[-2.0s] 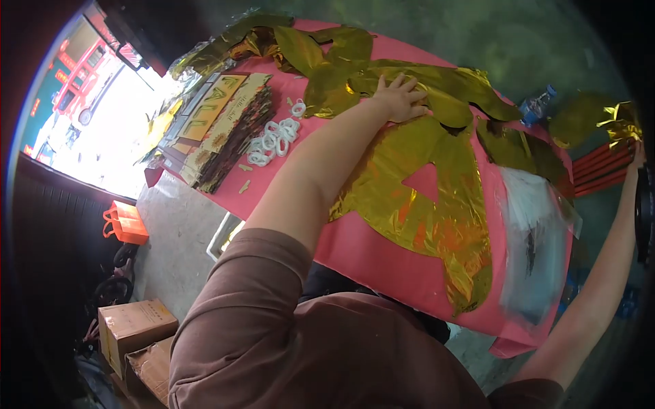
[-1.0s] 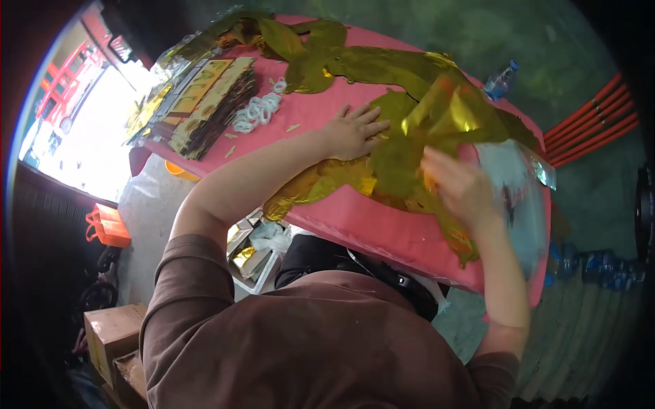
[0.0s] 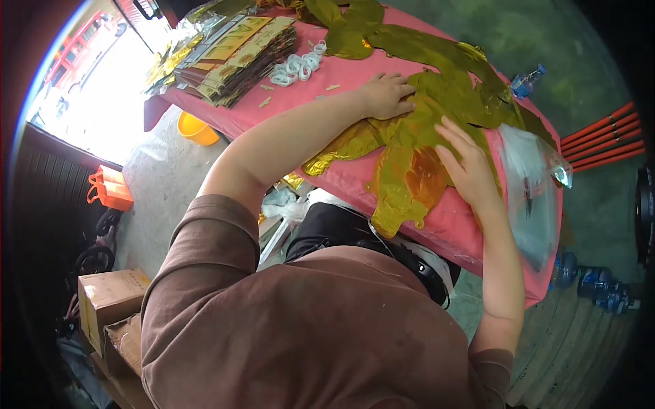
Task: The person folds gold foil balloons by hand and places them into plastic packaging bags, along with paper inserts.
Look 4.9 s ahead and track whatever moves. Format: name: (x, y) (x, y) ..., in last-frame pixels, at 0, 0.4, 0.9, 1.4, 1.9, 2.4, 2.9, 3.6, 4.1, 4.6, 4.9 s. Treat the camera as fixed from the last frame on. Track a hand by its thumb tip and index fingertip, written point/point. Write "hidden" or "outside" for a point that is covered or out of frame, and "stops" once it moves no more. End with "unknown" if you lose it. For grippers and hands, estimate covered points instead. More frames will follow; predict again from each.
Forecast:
gold foil letter A balloon: (384, 138) (380, 136) (376, 134) (379, 133) (379, 135) (377, 133) (375, 139) (429, 153) (428, 145) stops
gold foil letter balloon: (527, 121) (527, 121) (527, 121) (527, 121) (527, 121) (527, 121) (527, 121) (527, 121) (527, 121) (530, 103) (534, 112)
left hand: (412, 109)/(411, 90) (405, 104)/(408, 89) (407, 106)/(408, 88) (405, 107)/(408, 88) (404, 105)/(408, 88) (404, 97)/(410, 84) (426, 105)/(429, 96) stops
right hand: (442, 152)/(437, 131) (413, 148)/(418, 117) (415, 148)/(418, 119) (415, 149)/(417, 119) (416, 150)/(420, 120) (410, 151)/(417, 121) (410, 151)/(417, 121) (471, 119)/(475, 109) (476, 88)/(484, 93) (488, 91)/(493, 89) (549, 103)/(551, 111)

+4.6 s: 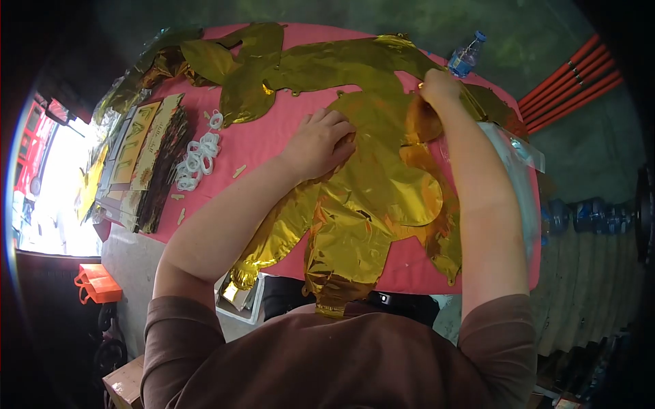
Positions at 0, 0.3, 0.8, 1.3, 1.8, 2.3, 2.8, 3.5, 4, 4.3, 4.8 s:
gold foil letter balloon: (363, 189) (359, 192) (361, 190) (370, 175) (372, 187) (369, 191) (366, 189) stops
gold foil letter balloon: (479, 102) (484, 98) (473, 104) (451, 98) (452, 105) (453, 106) (451, 103) (457, 104) (454, 102) (448, 104) (458, 102)
right hand: (423, 86)/(429, 81) (499, 75)/(503, 83) (422, 98)/(433, 97) (423, 90)/(424, 88) (425, 87)/(432, 91) (429, 96)/(420, 89) (419, 93)/(425, 93) (427, 85)/(438, 92) (427, 89)/(430, 96) (421, 97)/(425, 92) (437, 92)/(441, 91)

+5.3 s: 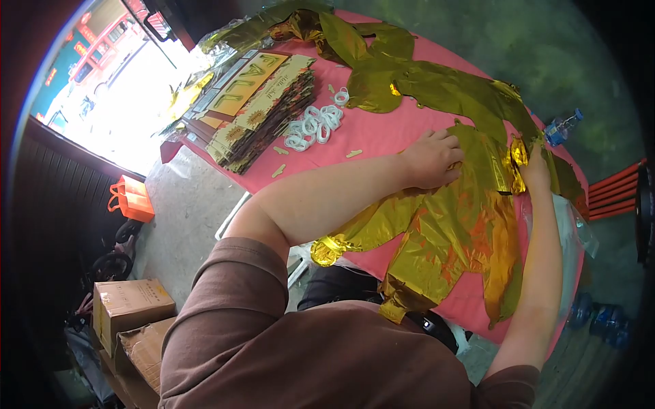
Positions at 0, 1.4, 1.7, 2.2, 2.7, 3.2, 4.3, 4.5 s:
gold foil letter A balloon: (450, 217) (448, 212) (466, 225) (466, 225) (466, 225) (466, 225) (418, 219) (416, 216)
gold foil letter balloon: (450, 215) (445, 216) (450, 221) (451, 216) (450, 222) (447, 227) (418, 237) (411, 233)
gold foil letter balloon: (553, 172) (556, 177) (559, 179) (602, 185) hidden (595, 163) (451, 235) (446, 229)
left hand: (456, 174)/(458, 163) (459, 176)/(463, 162) (504, 182)/(507, 168) (514, 176)/(517, 162) (521, 170)/(524, 156) (445, 182)/(457, 166) (437, 196)/(446, 178) (436, 195)/(445, 177)

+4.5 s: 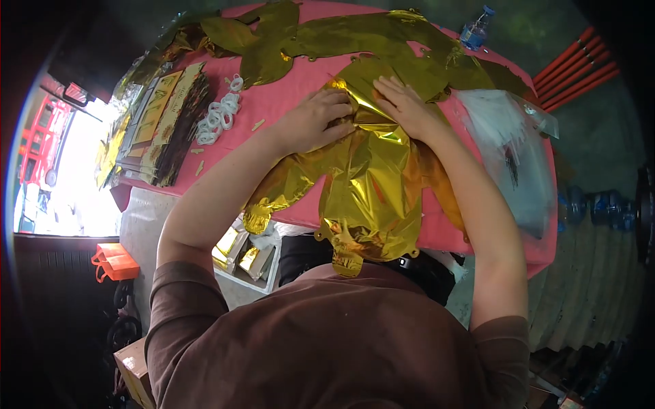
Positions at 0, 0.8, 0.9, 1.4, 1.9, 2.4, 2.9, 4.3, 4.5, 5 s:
gold foil letter A balloon: (343, 158) (327, 160) (328, 159) (324, 159) (320, 157) (322, 153) (328, 147) (433, 165) (442, 166) (374, 165)
gold foil letter balloon: (377, 158) (370, 166) (371, 167) (365, 169) (368, 164) (369, 161) (371, 160) (376, 155) (375, 155) (360, 188)
left hand: (348, 129)/(351, 110) (341, 122)/(349, 106) (340, 124)/(348, 109) (338, 122)/(348, 106) (338, 124)/(348, 106) (332, 107)/(339, 94) (356, 98)/(357, 92) (396, 92)/(409, 85) (396, 93)/(408, 85) (387, 97)/(395, 86)
right hand: (378, 103)/(376, 81) (367, 125)/(377, 95) (363, 125)/(377, 94) (352, 121)/(376, 91) (350, 130)/(370, 97) (348, 131)/(369, 98) (349, 128)/(370, 95) (448, 128)/(453, 129) (452, 121)/(455, 117) (373, 108)/(363, 82)

